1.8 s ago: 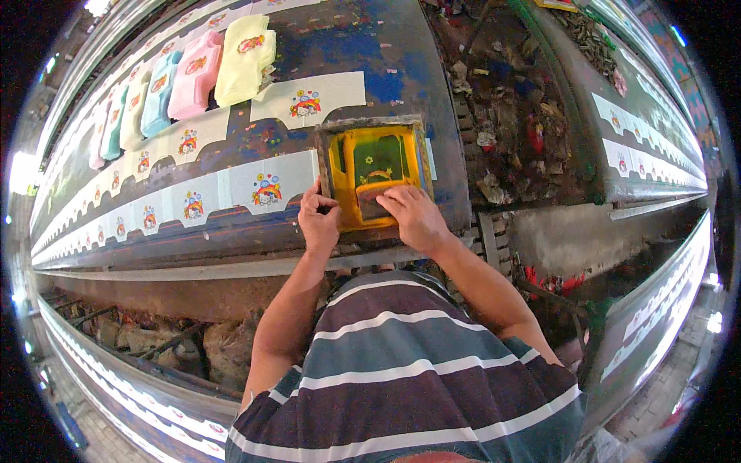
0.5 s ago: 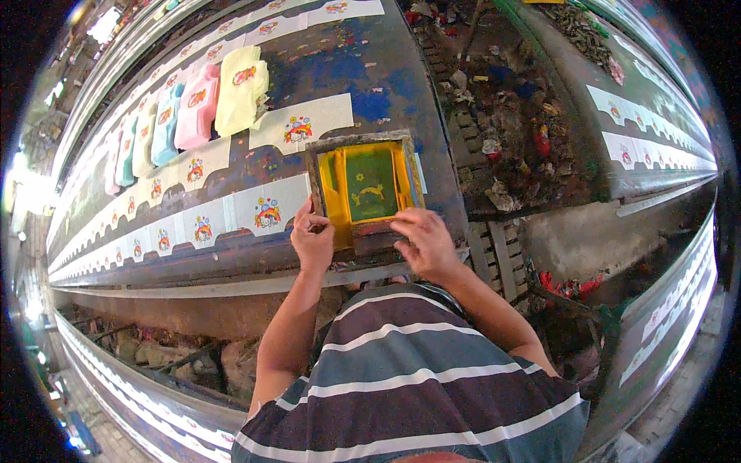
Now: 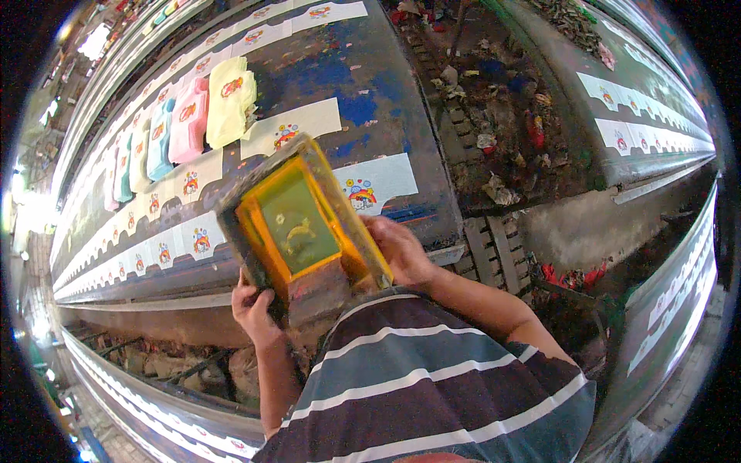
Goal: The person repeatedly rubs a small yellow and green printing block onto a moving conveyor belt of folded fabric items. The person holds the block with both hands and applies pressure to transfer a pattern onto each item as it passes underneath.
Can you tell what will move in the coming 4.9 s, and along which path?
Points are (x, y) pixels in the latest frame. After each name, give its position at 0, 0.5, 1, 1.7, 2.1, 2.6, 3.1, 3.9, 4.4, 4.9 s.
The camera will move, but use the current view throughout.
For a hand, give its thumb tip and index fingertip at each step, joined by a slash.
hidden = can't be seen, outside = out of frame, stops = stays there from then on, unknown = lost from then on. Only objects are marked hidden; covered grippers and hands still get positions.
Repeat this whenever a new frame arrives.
wooden printing screen with yellow and green mesh: (303, 237) (249, 287) (205, 327) (201, 390) (234, 426) (317, 459) (415, 450) (416, 451) (415, 441) (413, 442)
small reddish-brown squeegee: (318, 293) (282, 332) (238, 350) (216, 381) (235, 405) (309, 436) (409, 437) stops
left hand: (270, 294)/(258, 292) (253, 346)/(239, 352) (225, 374)/(217, 380) (230, 416)/(230, 424) (262, 438)/(262, 445) (355, 450)/(359, 457) (448, 428)/(452, 434) (445, 425)/(450, 431) stops
right hand: (378, 222)/(357, 219) (294, 258)/(280, 271) (231, 282)/(233, 297) (185, 339)/(196, 351) (204, 383)/(219, 386) (269, 434)/(281, 434) (371, 438)/(370, 447) (382, 437)/(386, 449) (407, 442)/(414, 449) (400, 439)/(412, 446)

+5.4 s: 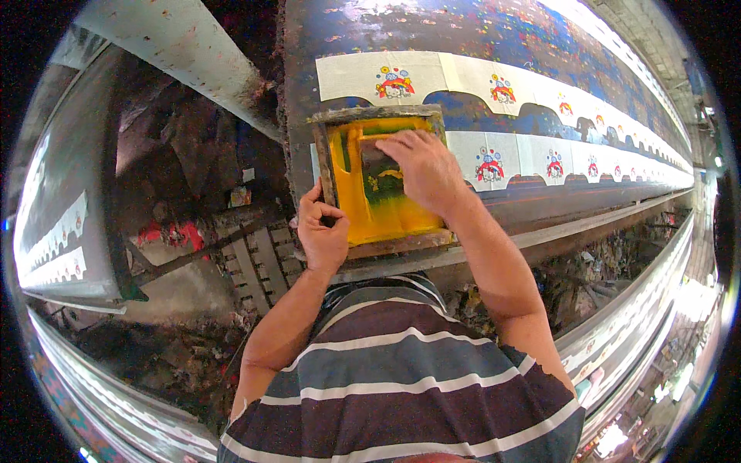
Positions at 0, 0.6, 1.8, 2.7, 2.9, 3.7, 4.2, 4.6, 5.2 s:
wooden printing screen with yellow and green mesh: (382, 181) (383, 179) (479, 170) (470, 166) (475, 168) (475, 171) (474, 166) (486, 163) (541, 165)
small reddish-brown squeegee: (387, 148) (389, 216) (474, 206) (485, 204) (488, 215) (481, 127) (484, 206) (482, 212) (536, 197)
left hand: (342, 215)/(339, 217) (341, 209)/(337, 190) (424, 191)/(423, 183) (433, 197)/(430, 194) (433, 188)/(433, 185) (431, 190)/(434, 187) (431, 187)/(429, 167) (435, 189)/(434, 179) (502, 178)/(504, 171)
right hand: (407, 164)/(383, 143) (401, 233)/(384, 212) (524, 226)/(530, 210) (499, 221)/(491, 200) (504, 230)/(496, 209) (499, 139)/(487, 122) (500, 217)/(491, 204) (521, 219)/(531, 203) (568, 211)/(574, 197)

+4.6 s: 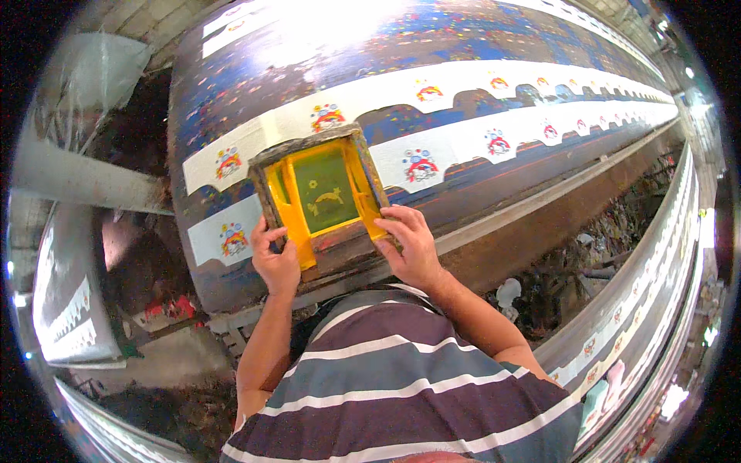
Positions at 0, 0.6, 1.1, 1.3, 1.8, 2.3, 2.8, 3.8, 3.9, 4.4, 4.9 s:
wooden printing screen with yellow and green mesh: (322, 199) (411, 171) (409, 168) (399, 169) (407, 170) (412, 172) (412, 174) (468, 148) (479, 145) (486, 147) (471, 149)
small reddish-brown squeegee: (342, 247) (427, 207) (437, 205) (434, 205) (436, 203) (416, 153) (419, 168) (486, 186) (495, 182) (498, 181) (507, 176)
left hand: (291, 238)/(285, 230) (371, 203)/(367, 195) (364, 207)/(359, 200) (367, 206)/(362, 202) (376, 205)/(372, 205) (381, 202)/(378, 203) (383, 204)/(383, 204) (434, 177)/(435, 174) (445, 174)/(447, 171) (446, 176)/(446, 174) (445, 177)/(445, 178)
right hand: (381, 243)/(380, 222) (472, 209)/(471, 190) (460, 218)/(457, 201) (445, 227)/(435, 213) (451, 211)/(436, 197) (435, 163)/(415, 149) (437, 173)/(418, 161) (513, 184)/(515, 166) (523, 181)/(523, 163) (533, 180)/(534, 165) (514, 186)/(506, 175)

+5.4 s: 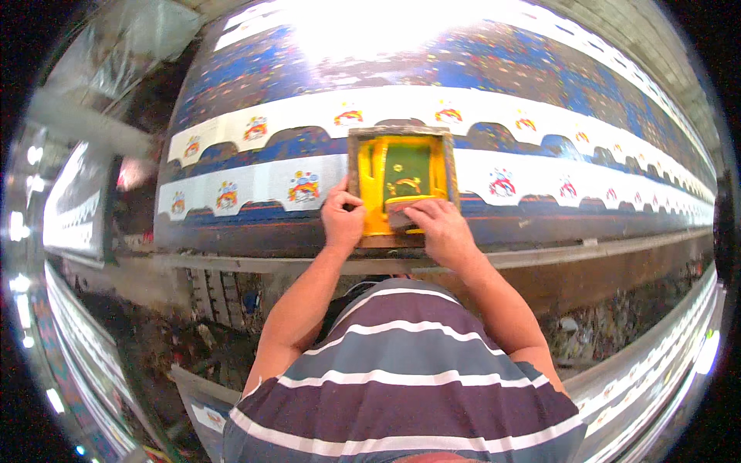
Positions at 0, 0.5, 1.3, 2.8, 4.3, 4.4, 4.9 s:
wooden printing screen with yellow and green mesh: (402, 188) (406, 187) (405, 188) (482, 184) (491, 193) (491, 193) (505, 184)
small reddish-brown squeegee: (409, 213) (409, 144) (404, 226) (511, 222) (505, 220) (505, 221) (517, 226)
left hand: (359, 204)/(357, 204) (370, 209)/(367, 209) (362, 208)/(361, 205) (443, 203)/(442, 203) (454, 210)/(455, 209) (454, 209)/(454, 208) (461, 202)/(463, 201)
right hand: (425, 228)/(408, 209) (433, 159)/(411, 143) (421, 247)/(422, 223) (502, 234)/(497, 219) (510, 235)/(498, 216) (509, 240)/(499, 220) (541, 229)/(547, 214)

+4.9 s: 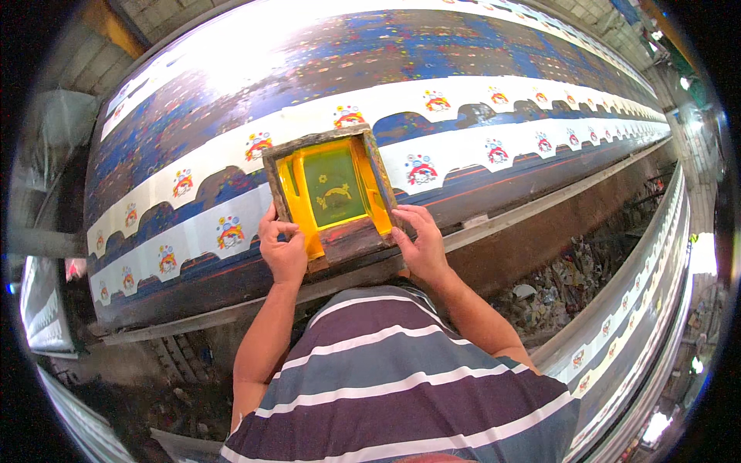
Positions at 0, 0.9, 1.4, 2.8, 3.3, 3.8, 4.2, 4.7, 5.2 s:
wooden printing screen with yellow and green mesh: (332, 197) (415, 175) (404, 176) (416, 177) (420, 171) (484, 154) (489, 156) (473, 159) (479, 161)
small reddish-brown squeegee: (348, 241) (436, 208) (436, 206) (435, 208) (439, 210) (502, 189) (507, 188) (512, 179) (509, 166)
left hand: (296, 230)/(294, 230) (370, 208)/(368, 208) (370, 209)/(369, 207) (377, 201)/(375, 192) (383, 205)/(382, 193) (452, 183)/(454, 171) (452, 185)/(452, 176) (450, 189)/(451, 183) (451, 180)/(451, 175)
right hand: (393, 230)/(393, 212) (462, 225)/(463, 206) (445, 215)/(429, 203) (446, 221)/(430, 209) (474, 208)/(474, 191) (524, 191)/(526, 177) (531, 195)/(534, 179) (512, 192)/(501, 181) (512, 180)/(502, 167)

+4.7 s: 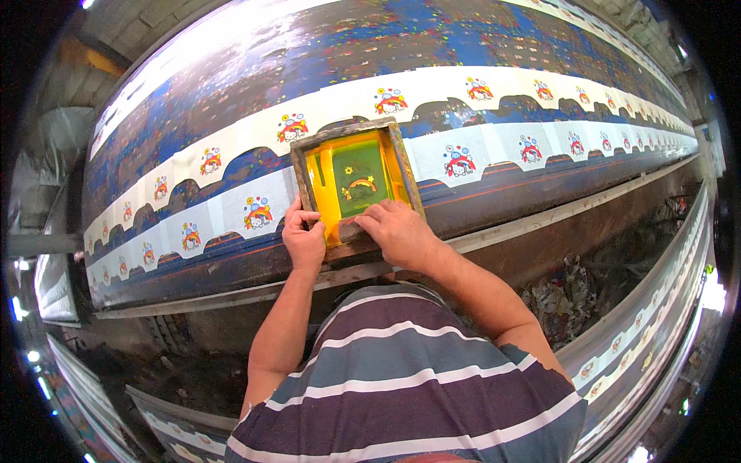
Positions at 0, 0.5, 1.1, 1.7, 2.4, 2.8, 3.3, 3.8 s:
wooden printing screen with yellow and green mesh: (357, 185) (361, 189) (364, 191) (362, 187) (430, 167) (452, 166) (439, 168) (442, 166)
small reddish-brown squeegee: (364, 225) (364, 206) (357, 162) (367, 233) (452, 213) (474, 206) stops
left hand: (320, 223)/(317, 217) (320, 214)/(319, 208) (320, 211)/(319, 204) (325, 216)/(318, 198) (390, 197)/(389, 187) (406, 197)/(404, 182) (403, 200)/(400, 188) (405, 199)/(402, 192)
right hand: (377, 237)/(360, 223) (385, 220)/(363, 205) (381, 170)/(358, 158) (386, 250)/(373, 232) (483, 217)/(486, 198) (506, 213)/(508, 195) (494, 229)/(496, 212) (475, 215)/(465, 200)

